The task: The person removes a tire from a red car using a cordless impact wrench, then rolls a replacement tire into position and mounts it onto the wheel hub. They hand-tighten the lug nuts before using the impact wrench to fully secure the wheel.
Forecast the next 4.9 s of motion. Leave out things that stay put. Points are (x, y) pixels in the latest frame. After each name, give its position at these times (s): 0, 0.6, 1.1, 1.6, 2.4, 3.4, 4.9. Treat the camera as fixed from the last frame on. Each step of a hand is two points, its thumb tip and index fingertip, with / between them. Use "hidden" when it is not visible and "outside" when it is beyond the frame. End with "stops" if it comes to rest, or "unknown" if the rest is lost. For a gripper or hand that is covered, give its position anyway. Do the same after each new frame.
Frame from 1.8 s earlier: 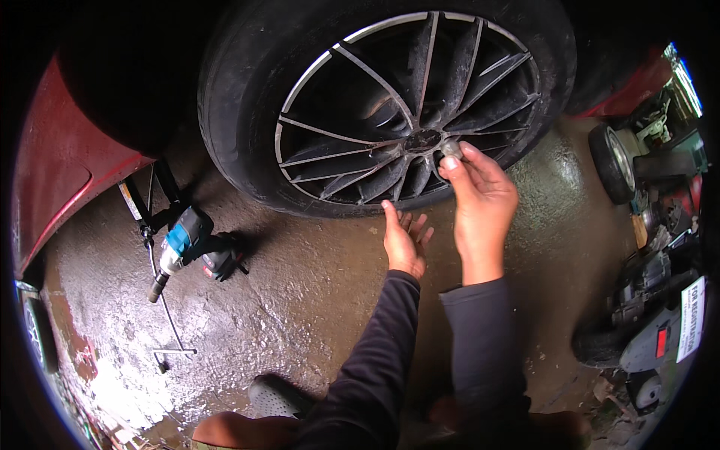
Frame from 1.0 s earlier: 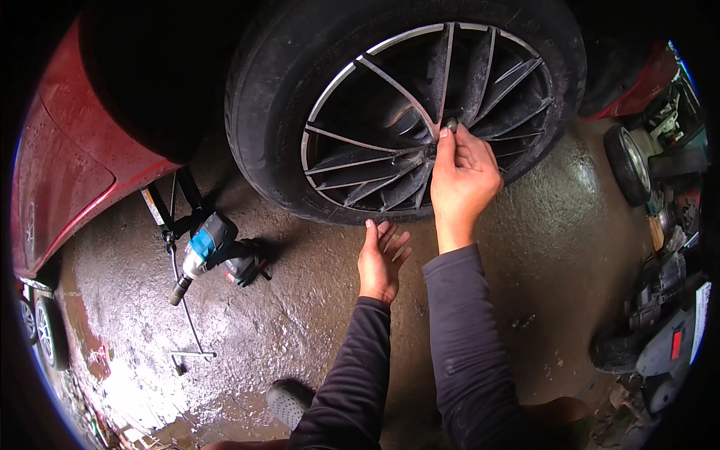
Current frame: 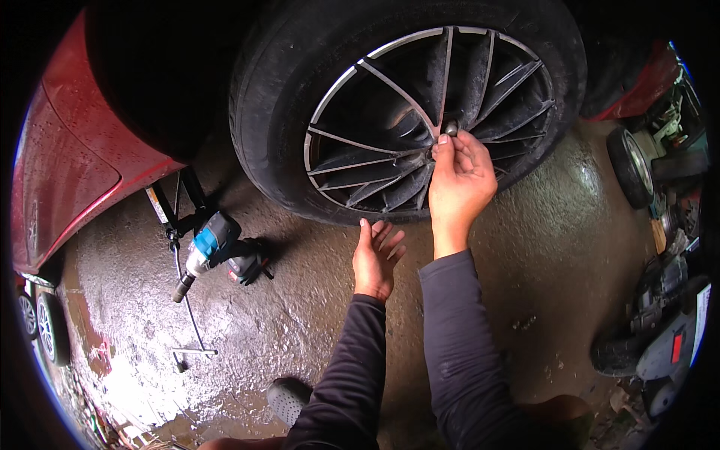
left hand: (361, 220)/(382, 222) (362, 218)/(383, 220) (373, 211)/(400, 222) (370, 195)/(405, 207) (392, 170)/(423, 167) (393, 170)/(419, 169) (390, 175)/(411, 181)
right hand: (449, 134)/(453, 131) (457, 125)/(450, 155) (503, 240)/(506, 250) (500, 268)/(506, 264) (435, 164)/(434, 165) (436, 163)/(427, 168) (527, 279)/(536, 281)

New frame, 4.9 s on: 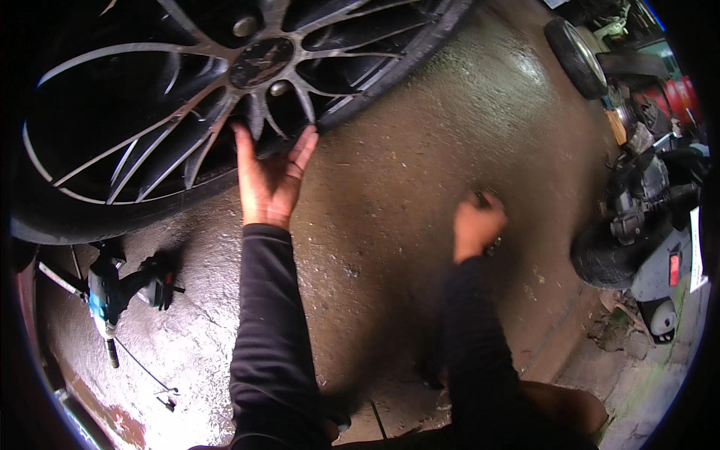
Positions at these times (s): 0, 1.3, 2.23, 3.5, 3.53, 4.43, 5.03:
right hand: (475, 198)/(488, 199) (321, 49)/(336, 34) (321, 48)/(327, 47) (328, 40)/(312, 64) (329, 39)/(310, 62) (320, 33)/(322, 64) (417, 115)/(413, 126)

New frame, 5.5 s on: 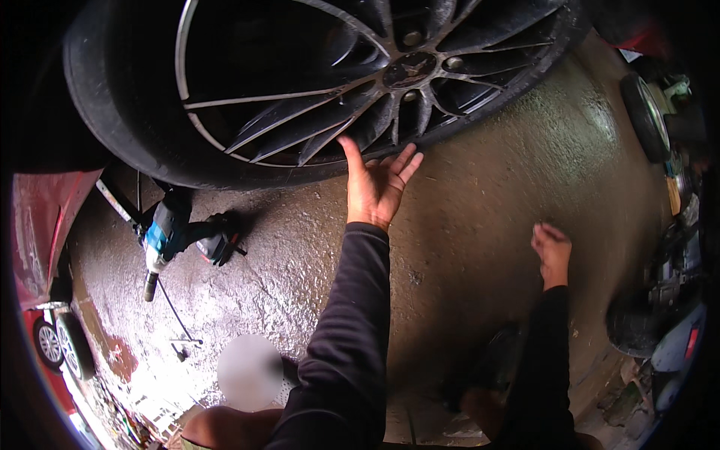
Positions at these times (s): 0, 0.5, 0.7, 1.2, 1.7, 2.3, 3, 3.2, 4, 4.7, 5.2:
blue cordless impact wrench: (165, 231) (165, 231) (165, 231) (165, 231) (165, 231) (165, 231) (165, 231) (165, 231) (165, 231) (168, 231) (166, 270)
chrome lug nut: (512, 230) (378, 113) (358, 92) (343, 89) (338, 91) (334, 92) hidden hidden hidden hidden hidden
left hand: (336, 141)/(379, 150) (314, 132)/(360, 109) (320, 125)/(360, 104) (329, 125)/(370, 108) (327, 125)/(344, 103) (336, 131)/(378, 128) (328, 197)/(333, 192) (246, 260)/(252, 254) (221, 260)/(240, 249) (157, 257)/(177, 226) (137, 272)/(157, 249)
right hand: (535, 230)/(538, 230) (382, 123)/(391, 101) (367, 101)/(381, 90) (361, 91)/(371, 88) (378, 82)/(359, 94) (381, 85)/(357, 93) (386, 114)/(352, 109) (341, 153)/(316, 144) (260, 249)/(256, 238) (275, 252)/(271, 221) (230, 289)/(209, 253)

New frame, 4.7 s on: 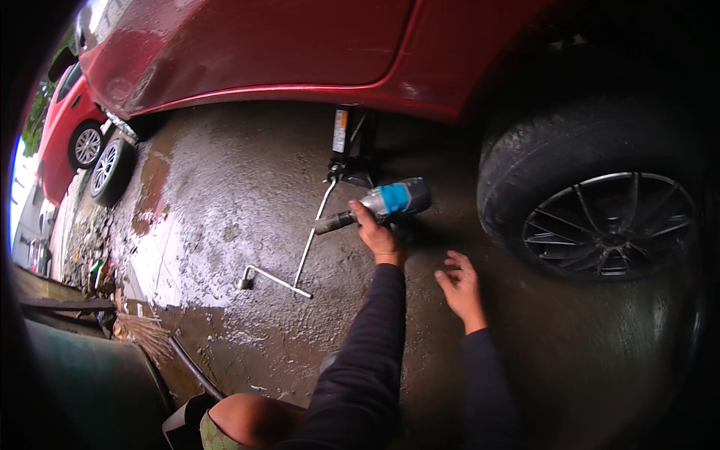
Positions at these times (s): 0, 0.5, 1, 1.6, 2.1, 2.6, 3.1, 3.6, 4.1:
blue cordless impact wrench: (394, 199) (435, 242) (614, 359) (619, 320) (618, 310) (608, 305) (614, 306) (614, 308) (599, 307)
left hand: (349, 204)/(377, 194) (371, 212)/(409, 213) (646, 306)/(630, 279) (634, 259)/(637, 298) (537, 234)/(532, 255) (513, 224)/(507, 247) (536, 235)/(546, 253) (547, 240)/(545, 247) (548, 238)/(540, 248)
right hand: (438, 275)/(449, 252) (429, 285)/(437, 249) (554, 344)/(587, 308) (590, 325)/(603, 319) (588, 305)/(593, 302) (601, 308)/(619, 292) (588, 299)/(598, 286) (588, 297)/(591, 291) (584, 301)/(590, 292)

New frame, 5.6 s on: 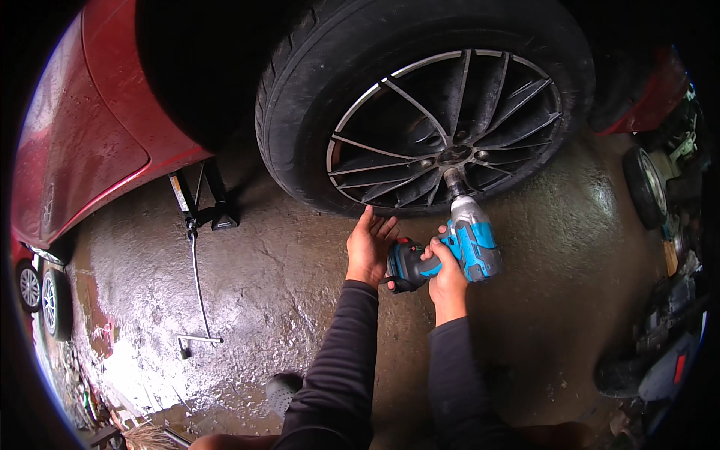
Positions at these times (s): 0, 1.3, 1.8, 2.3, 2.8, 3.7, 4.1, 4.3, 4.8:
blue cordless impact wrench: (472, 240) (468, 240) (468, 240) (500, 263) (521, 234) (510, 222) (508, 223) (508, 222) (503, 260)
left hand: (368, 207)/(377, 215) (368, 212)/(375, 216) (371, 213)/(375, 215) (376, 215)/(382, 215) (380, 212)/(388, 211) stops
right hand: (434, 242)/(441, 230) (440, 240)/(446, 233) (438, 243)/(443, 237) (461, 259)/(473, 240) (484, 233)/(484, 221) (471, 226)/(481, 217) (475, 225)/(481, 216) (477, 225)/(482, 218) (468, 262)/(476, 247)

